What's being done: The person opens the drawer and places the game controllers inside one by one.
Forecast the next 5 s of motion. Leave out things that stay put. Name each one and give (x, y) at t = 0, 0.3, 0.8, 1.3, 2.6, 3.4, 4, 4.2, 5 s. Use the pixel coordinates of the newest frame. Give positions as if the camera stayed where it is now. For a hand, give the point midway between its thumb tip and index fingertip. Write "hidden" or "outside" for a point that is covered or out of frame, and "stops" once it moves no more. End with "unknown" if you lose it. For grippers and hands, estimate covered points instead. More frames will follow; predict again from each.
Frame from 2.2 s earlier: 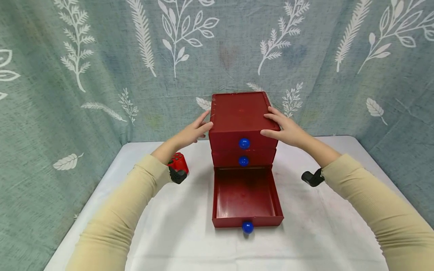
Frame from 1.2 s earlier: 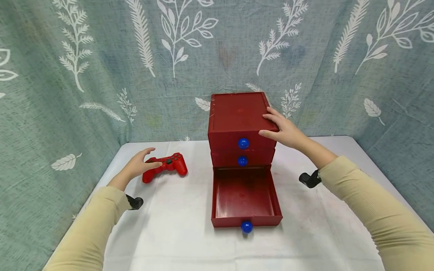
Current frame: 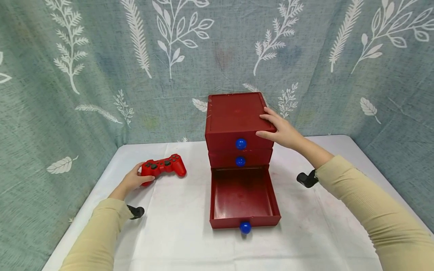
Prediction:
red game controller: (163, 165) (165, 166) (168, 165) (169, 165) (191, 164) (220, 173) (233, 178) (238, 180) (249, 183)
left hand: (142, 170) (146, 169) (151, 166) (153, 166) (169, 164) (199, 171) (214, 175) (217, 177) (228, 178)

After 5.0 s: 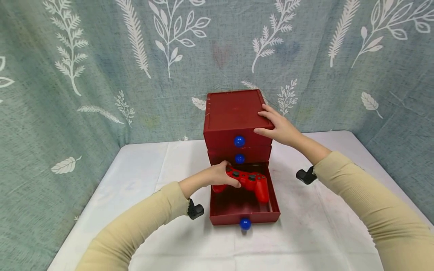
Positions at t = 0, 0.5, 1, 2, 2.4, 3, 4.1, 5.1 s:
left hand: (228, 176) (231, 177) (232, 178) (227, 186) (227, 186) (230, 184) (224, 174) (220, 146)

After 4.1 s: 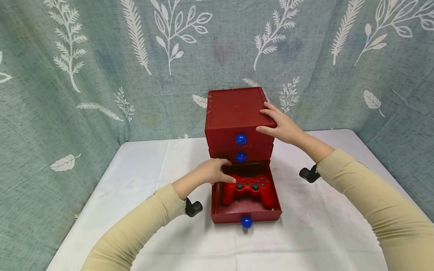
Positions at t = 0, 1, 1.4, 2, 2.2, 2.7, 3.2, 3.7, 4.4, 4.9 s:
left hand: (225, 172) (222, 144) (212, 130) (197, 125) (196, 125) (203, 124) (197, 137) (207, 189) (235, 231) (238, 232)

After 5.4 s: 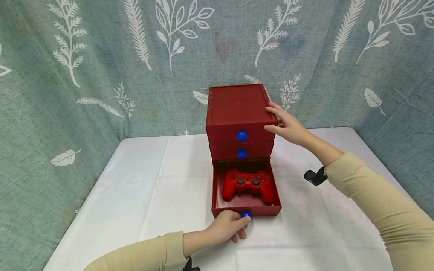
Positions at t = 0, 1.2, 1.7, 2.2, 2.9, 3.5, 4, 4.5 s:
dark red drawer with blue knob: (245, 196) (244, 180) (243, 177) (243, 173) (242, 170) (242, 168) (242, 166) hidden
left hand: (239, 224) (239, 201) (238, 197) (238, 192) (238, 186) (237, 181) (236, 177) unknown

